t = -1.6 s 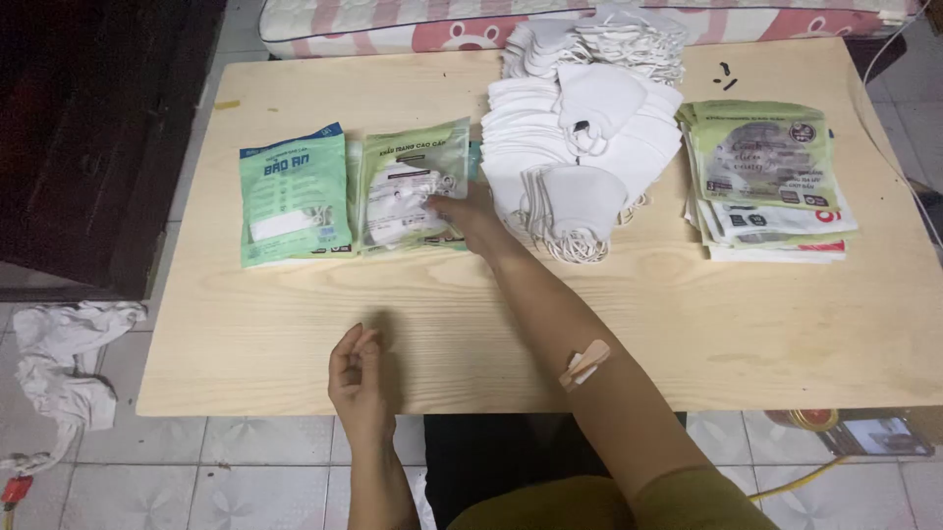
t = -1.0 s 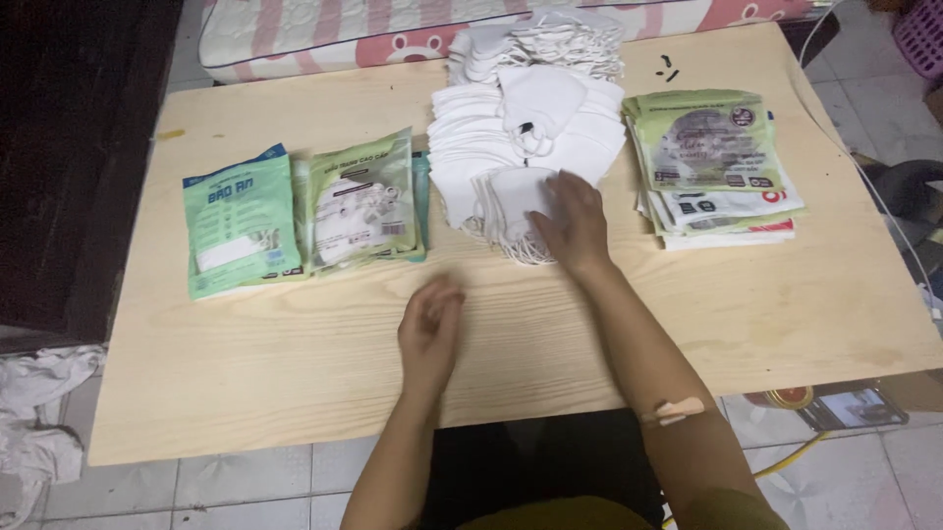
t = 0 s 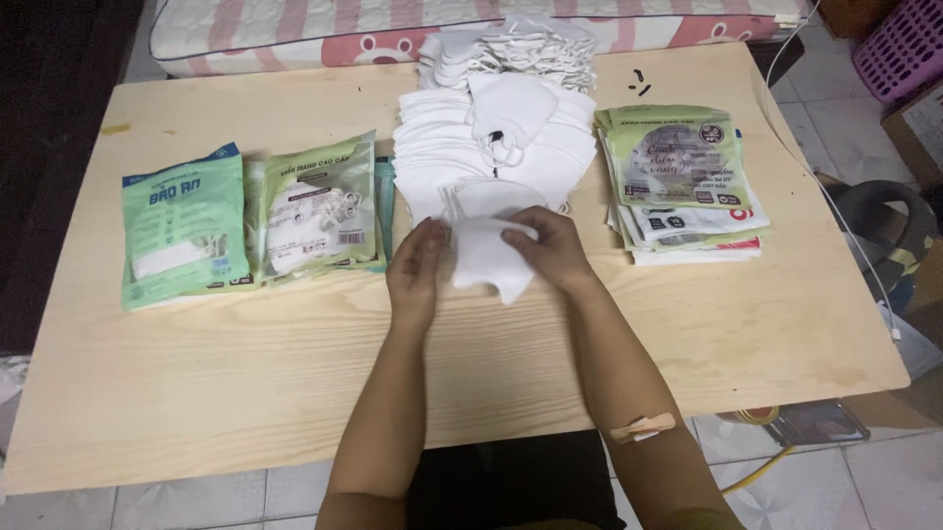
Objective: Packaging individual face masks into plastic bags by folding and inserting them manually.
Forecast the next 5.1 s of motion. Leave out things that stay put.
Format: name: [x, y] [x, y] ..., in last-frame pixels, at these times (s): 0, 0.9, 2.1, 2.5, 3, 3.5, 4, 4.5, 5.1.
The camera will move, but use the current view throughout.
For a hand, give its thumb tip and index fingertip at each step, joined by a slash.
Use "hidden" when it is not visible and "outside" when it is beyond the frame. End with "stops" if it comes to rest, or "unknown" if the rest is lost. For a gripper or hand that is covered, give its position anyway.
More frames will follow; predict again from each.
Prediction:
stack of white face masks: [488, 256] [472, 270] stops
white face mask: hidden [484, 211] [471, 267] [470, 270] [470, 271] hidden hidden hidden hidden
white face mask: hidden hidden [488, 206] [486, 213] [520, 226] [469, 257] [464, 265] stops
white face mask: hidden hidden hidden hidden hidden [484, 204] [484, 204] [484, 209] [523, 213]
left hand: [431, 242]/[429, 222] [432, 245]/[445, 238] [430, 248]/[442, 242] [431, 250]/[442, 242] [428, 247]/[439, 243] [420, 244]/[431, 234] stops
right hand: [499, 238]/[503, 221] [509, 216]/[517, 198] [483, 232]/[490, 227] [504, 228]/[524, 188] [561, 195]/[570, 190] [484, 233]/[492, 223] [482, 233]/[488, 226] [496, 232]/[516, 181] [566, 191]/[572, 187]

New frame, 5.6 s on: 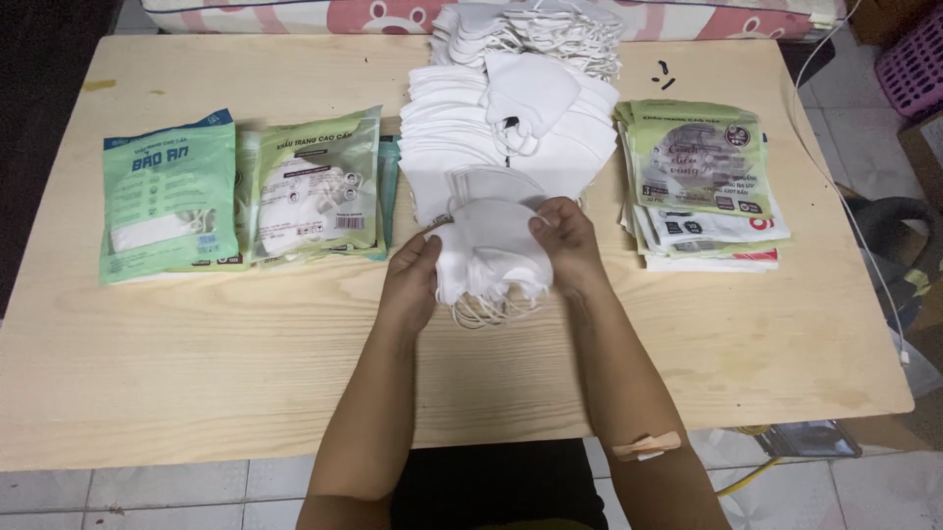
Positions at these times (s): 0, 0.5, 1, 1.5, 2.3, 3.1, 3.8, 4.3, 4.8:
white face mask: [498, 244] [482, 255] [476, 256] [480, 261] [477, 257] [480, 263] hidden hidden hidden
white face mask: hidden [499, 194] [499, 194] [499, 194] [499, 194] [498, 203] [478, 264] [479, 263] hidden
white face mask: hidden hidden hidden hidden hidden hidden [498, 198] [499, 202] [508, 233]
left hand: [437, 236]/[445, 221] [438, 235]/[447, 220] [423, 242]/[432, 229] [424, 242]/[440, 228] [420, 230]/[438, 221] [442, 247]/[460, 245] [445, 242]/[451, 236] [443, 239]/[447, 230] [434, 235]/[446, 230]
right hand: [530, 217]/[539, 210] [508, 226]/[508, 218] [513, 228]/[512, 218] [504, 231]/[510, 221] [503, 232]/[511, 221] [530, 211]/[537, 201] [506, 246]/[510, 233] [528, 221]/[546, 201] [538, 209]/[550, 201]

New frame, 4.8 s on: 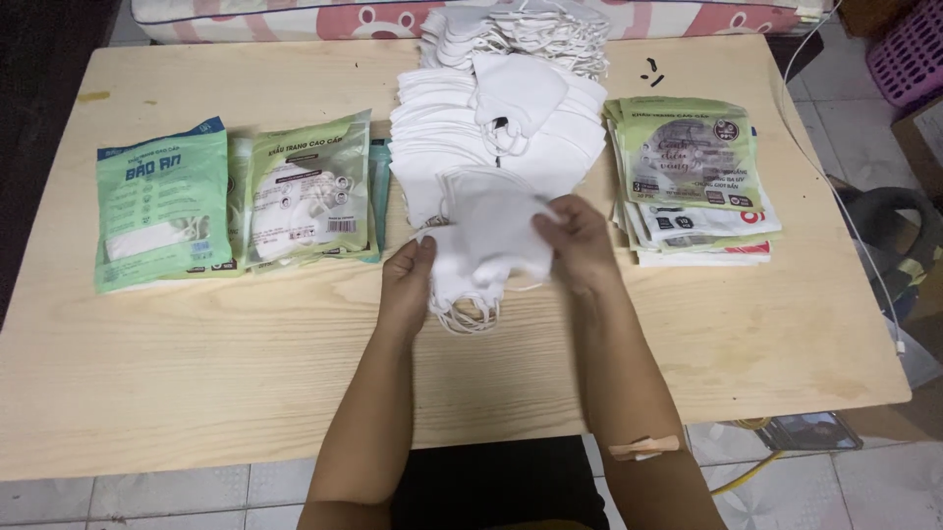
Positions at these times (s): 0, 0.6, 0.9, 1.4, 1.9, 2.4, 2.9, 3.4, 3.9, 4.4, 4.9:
white face mask: [502, 234] [475, 259] [474, 260] hidden hidden hidden hidden hidden hidden hidden hidden
white face mask: hidden [489, 199] [486, 201] [493, 243] [477, 260] [475, 260] hidden hidden hidden hidden hidden
white face mask: hidden hidden hidden hidden [486, 198] [492, 199] [486, 255] [478, 260] stops
left hand: [429, 238]/[441, 233] [431, 238]/[440, 232] [434, 238]/[441, 233] [424, 232]/[441, 233] [438, 239]/[443, 232] [438, 239]/[442, 231] [426, 234]/[439, 233] [445, 239]/[446, 231] [438, 242]/[453, 234] [455, 256]/[463, 249] [452, 256]/[460, 246]
right hand: [532, 209]/[544, 201] [525, 214]/[533, 198] [519, 215]/[533, 206] [529, 226]/[540, 218] [526, 208]/[529, 206] [539, 197]/[545, 194] [520, 222]/[523, 218] [509, 235]/[512, 233] [508, 219]/[533, 180] [503, 221]/[518, 204] [502, 219]/[515, 197]

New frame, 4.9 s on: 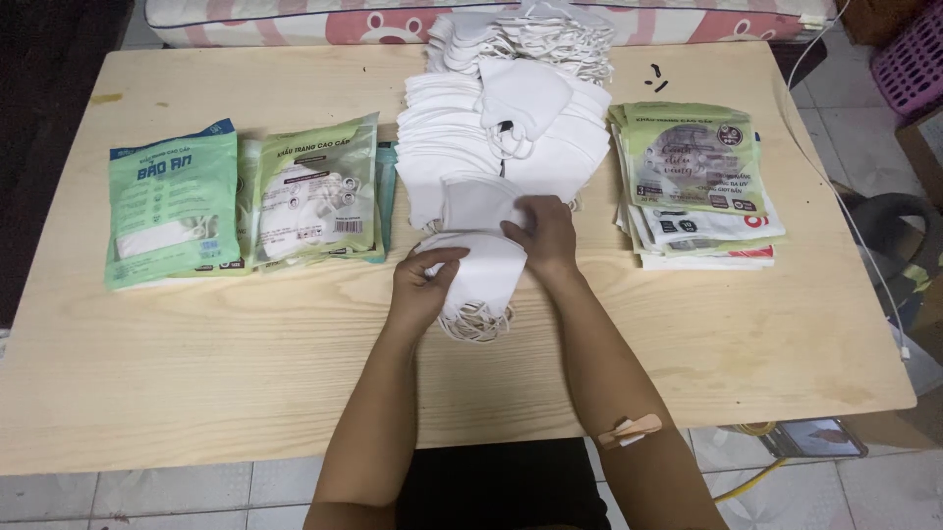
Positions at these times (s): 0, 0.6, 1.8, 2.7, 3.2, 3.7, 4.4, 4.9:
white face mask: [482, 205] [492, 209] [473, 257] [479, 258] hidden hidden hidden hidden
white face mask: hidden hidden [491, 196] [539, 199] [497, 239] [489, 251] [483, 256] [485, 267]
left hand: [454, 261]/[462, 251] [455, 260]/[463, 251] [438, 242]/[444, 243] [441, 246]/[445, 245] [440, 244]/[449, 241] [443, 243]/[456, 242] [442, 241]/[454, 246] [442, 249]/[446, 244]
right hand: [505, 225]/[518, 203] [540, 202]/[542, 198] [498, 227]/[504, 223] [561, 195]/[581, 179] [535, 213]/[544, 201] [521, 222]/[525, 216] [513, 228]/[518, 221] [502, 213]/[519, 175]

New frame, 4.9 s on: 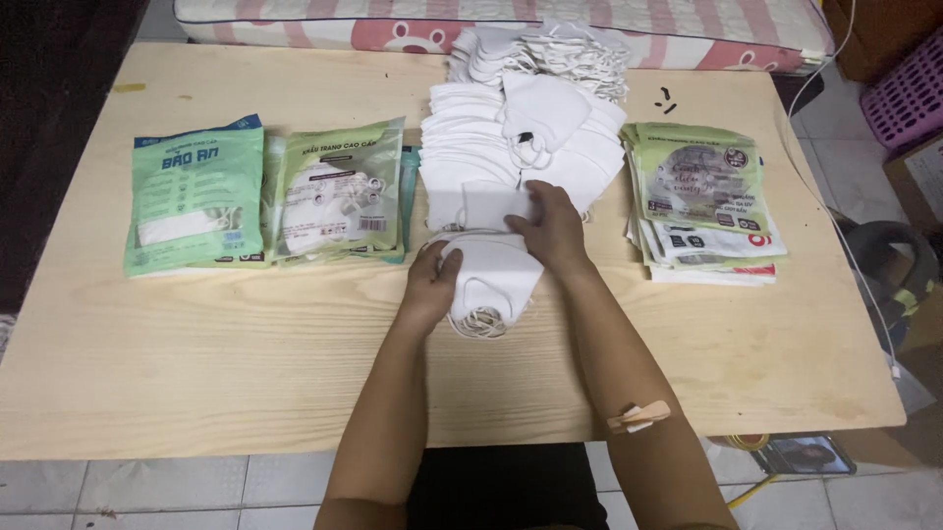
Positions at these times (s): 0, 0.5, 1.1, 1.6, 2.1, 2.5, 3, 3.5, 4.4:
white face mask: [497, 206] [548, 200] [497, 268] [499, 267] [495, 266] hidden hidden hidden hidden
white face mask: [545, 110] [545, 110] [545, 110] [541, 105] [551, 136] [515, 249] [512, 260] [502, 262] [501, 266]
right hand: [511, 219]/[529, 184] [586, 187]/[591, 181] [521, 215]/[520, 208] [551, 113]/[596, 72] [588, 131]/[606, 111] [547, 233]/[554, 221] [536, 237]/[542, 222] [535, 247]/[539, 238] [542, 228]/[549, 220]

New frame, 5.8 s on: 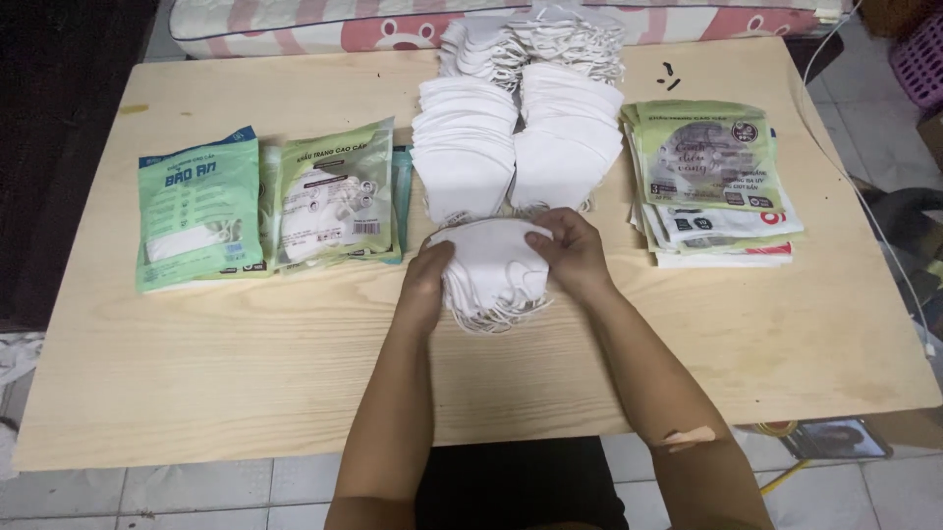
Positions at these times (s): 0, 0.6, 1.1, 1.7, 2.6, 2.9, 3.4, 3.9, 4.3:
white face mask: hidden hidden [467, 178] [464, 181] [470, 182] [521, 153] [500, 247] [521, 229] [499, 254]
left hand: [440, 252]/[459, 250] [445, 234]/[462, 234] [468, 244]/[472, 243] [468, 245]/[470, 239] [469, 248]/[471, 242] [460, 242]/[469, 243] [434, 236]/[459, 239] [453, 238]/[469, 247] [453, 236]/[470, 246]
right hand: [530, 237]/[540, 222] [571, 211]/[576, 204] [538, 235]/[542, 226] [495, 189]/[502, 167] [507, 174]/[518, 170] [567, 140]/[580, 132] [541, 220]/[546, 213] [571, 207]/[574, 204] [540, 229]/[542, 223]

